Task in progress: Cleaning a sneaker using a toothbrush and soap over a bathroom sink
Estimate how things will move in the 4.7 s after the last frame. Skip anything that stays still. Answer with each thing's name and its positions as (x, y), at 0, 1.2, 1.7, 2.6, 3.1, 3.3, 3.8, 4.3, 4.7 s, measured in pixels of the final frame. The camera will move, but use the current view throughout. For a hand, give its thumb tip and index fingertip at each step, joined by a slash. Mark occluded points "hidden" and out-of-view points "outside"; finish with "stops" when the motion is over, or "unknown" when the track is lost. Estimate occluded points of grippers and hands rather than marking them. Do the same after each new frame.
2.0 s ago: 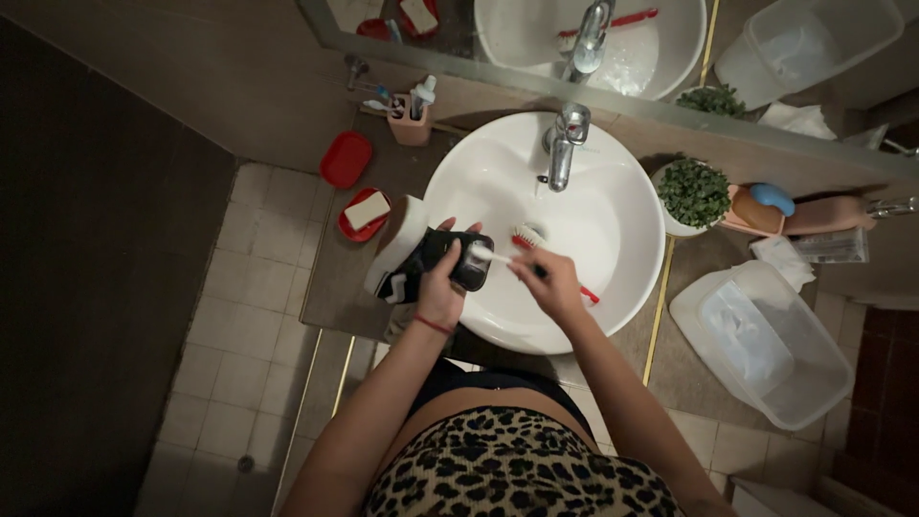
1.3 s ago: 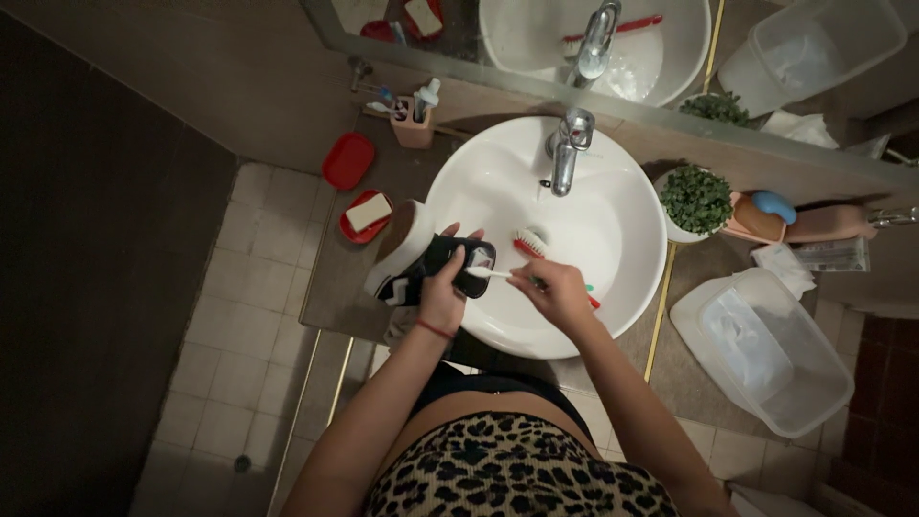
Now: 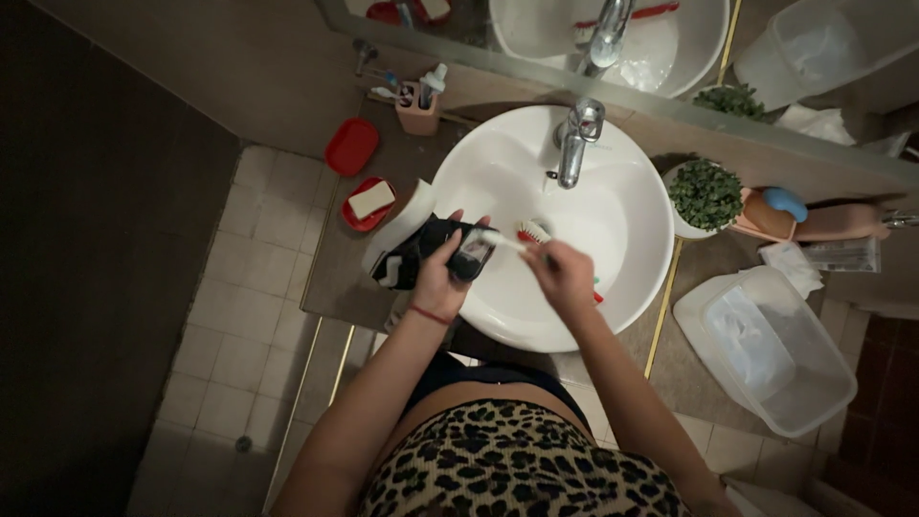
green and white toothbrush: (534, 251) (532, 280) (537, 274) (541, 271) (544, 266) (536, 285) (549, 266) (542, 282) (547, 262)
right hand: (521, 257)/(533, 258) (513, 278)/(526, 279) (515, 269)/(528, 274) (518, 268)/(532, 273) (524, 264)/(540, 269) (512, 280)/(530, 287) (527, 261)/(541, 268) (517, 278)/(531, 285) (523, 262)/(541, 271)

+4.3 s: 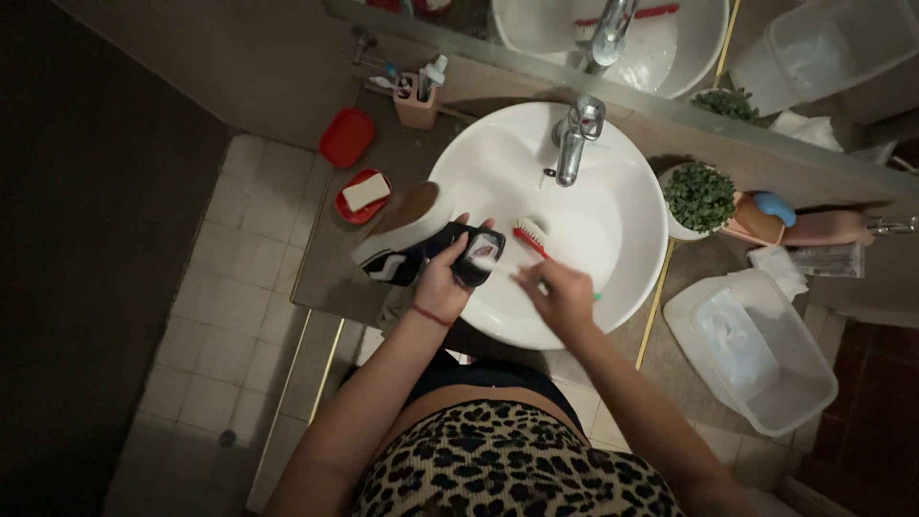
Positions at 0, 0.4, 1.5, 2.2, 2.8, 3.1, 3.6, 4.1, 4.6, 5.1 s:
green and white toothbrush: (538, 280) (545, 259) (542, 271) (538, 272) (548, 259) (551, 255) (548, 267) (549, 267) (552, 265) (546, 275)
right hand: (514, 275)/(528, 283) (520, 259)/(538, 269) (517, 269)/(531, 274) (515, 271)/(529, 279) (523, 261)/(539, 265) (525, 256)/(542, 260) (520, 267)/(533, 273) (520, 266)/(533, 269) (527, 264)/(537, 268) (515, 273)/(529, 279)

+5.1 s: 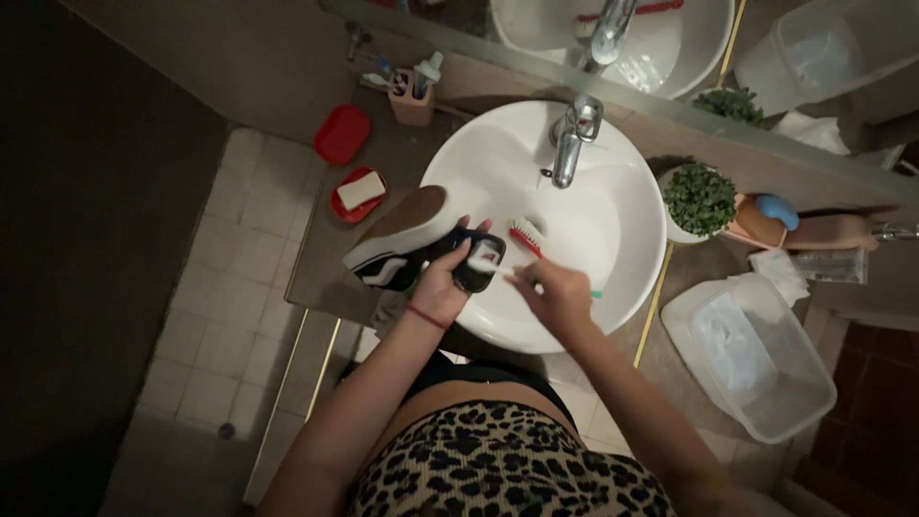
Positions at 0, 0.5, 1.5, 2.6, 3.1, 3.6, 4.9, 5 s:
black and white sneaker with brown sole: (404, 240) (405, 239) (406, 240) (420, 231) (425, 233) stops
green and white toothbrush: (537, 281) (548, 258) (585, 293) (628, 370) stops
left hand: (470, 240)/(469, 218) (468, 238)/(467, 217) (461, 228)/(459, 207) (503, 206)/(491, 204) (519, 218)/(513, 216) (508, 219)/(508, 229) (509, 226)/(500, 236) (508, 226)/(502, 235)
right hand: (510, 276)/(523, 282) (518, 261)/(535, 266) (533, 284)/(542, 288) (623, 322)/(627, 317) (484, 244)/(503, 237) (467, 210)/(473, 214) (497, 170)/(506, 177) (508, 170)/(516, 180)

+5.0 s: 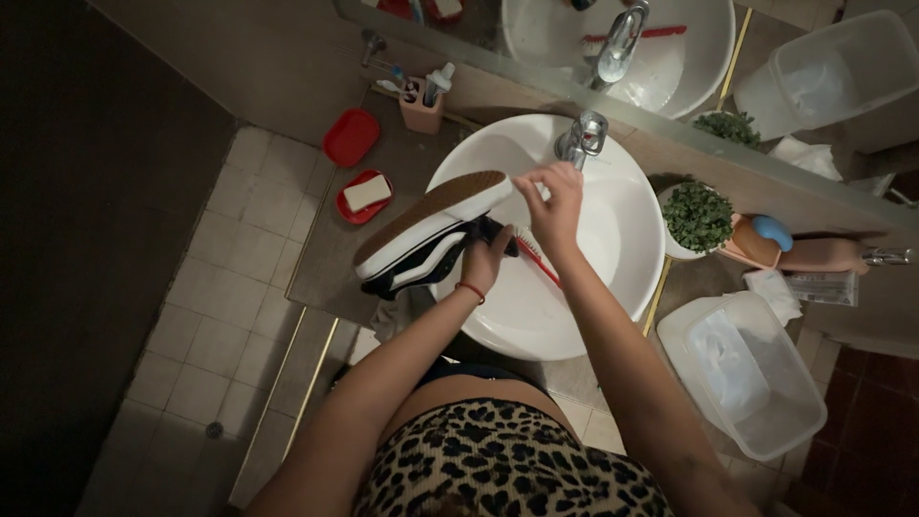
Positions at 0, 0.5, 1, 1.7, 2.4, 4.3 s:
left hand: (510, 232)/(503, 241) (511, 230)/(503, 241) (512, 232)/(505, 245) (513, 237)/(503, 258) (516, 243)/(506, 263) (493, 233)/(520, 223)
right hand: (514, 176)/(521, 186) (566, 212)/(568, 213) (556, 225)/(566, 216) (483, 209)/(486, 195) (494, 209)/(502, 194) (522, 205)/(521, 202)

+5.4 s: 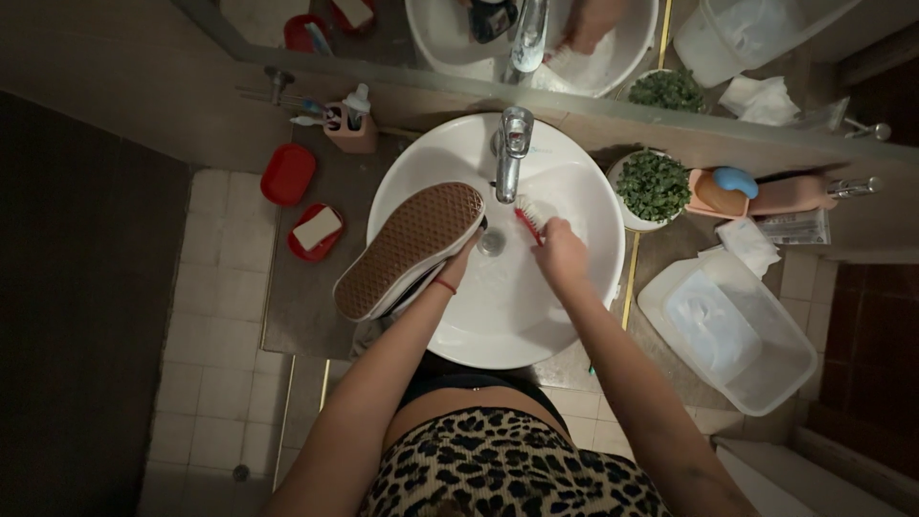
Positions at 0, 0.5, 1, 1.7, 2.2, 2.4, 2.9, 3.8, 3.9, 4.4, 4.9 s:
red long-handled scrub brush: (534, 230) (509, 220) (484, 251) stops
right hand: (535, 250)/(547, 237) (513, 236)/(510, 239) (485, 239)/(490, 241) (489, 239)/(491, 241) (498, 243)/(498, 244) (512, 237)/(512, 239) (502, 238)/(502, 242) (500, 247)/(494, 247) (501, 248)/(497, 249) (529, 217)/(527, 214) (554, 147)/(559, 147)

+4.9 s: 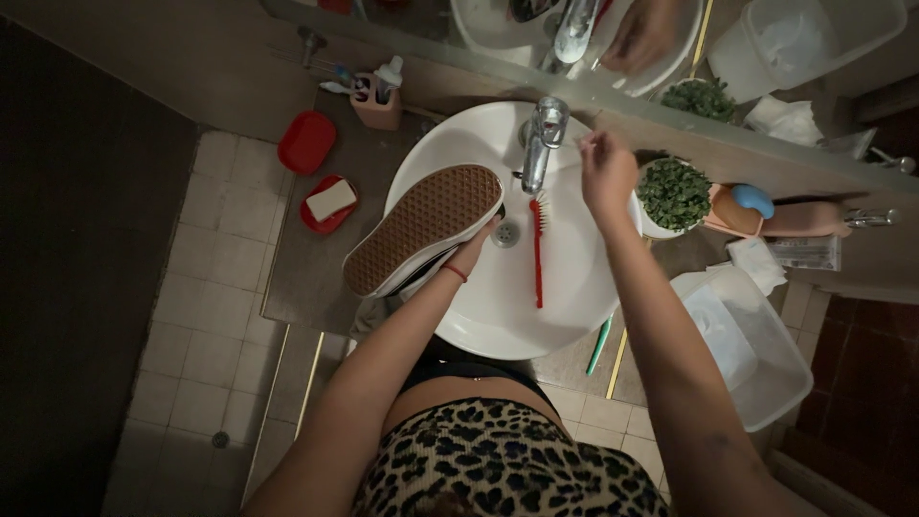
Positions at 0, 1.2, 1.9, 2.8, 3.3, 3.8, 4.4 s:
black and white sneaker with brown sole: (422, 230) (430, 236) (432, 224) (434, 202) (443, 202) (471, 194) (470, 225)
left hand: (461, 251)/(485, 228) (468, 236)/(489, 220) (482, 226)/(506, 214) (523, 228)/(499, 235) (444, 256)/(439, 166) (489, 248)/(436, 174) (493, 258)/(430, 213)
right hand: (582, 143)/(586, 144) (506, 191)/(515, 181) (512, 182)/(516, 180) (516, 191)/(510, 180) (511, 187)/(508, 179) (514, 184)/(506, 181) (515, 183)/(514, 190)

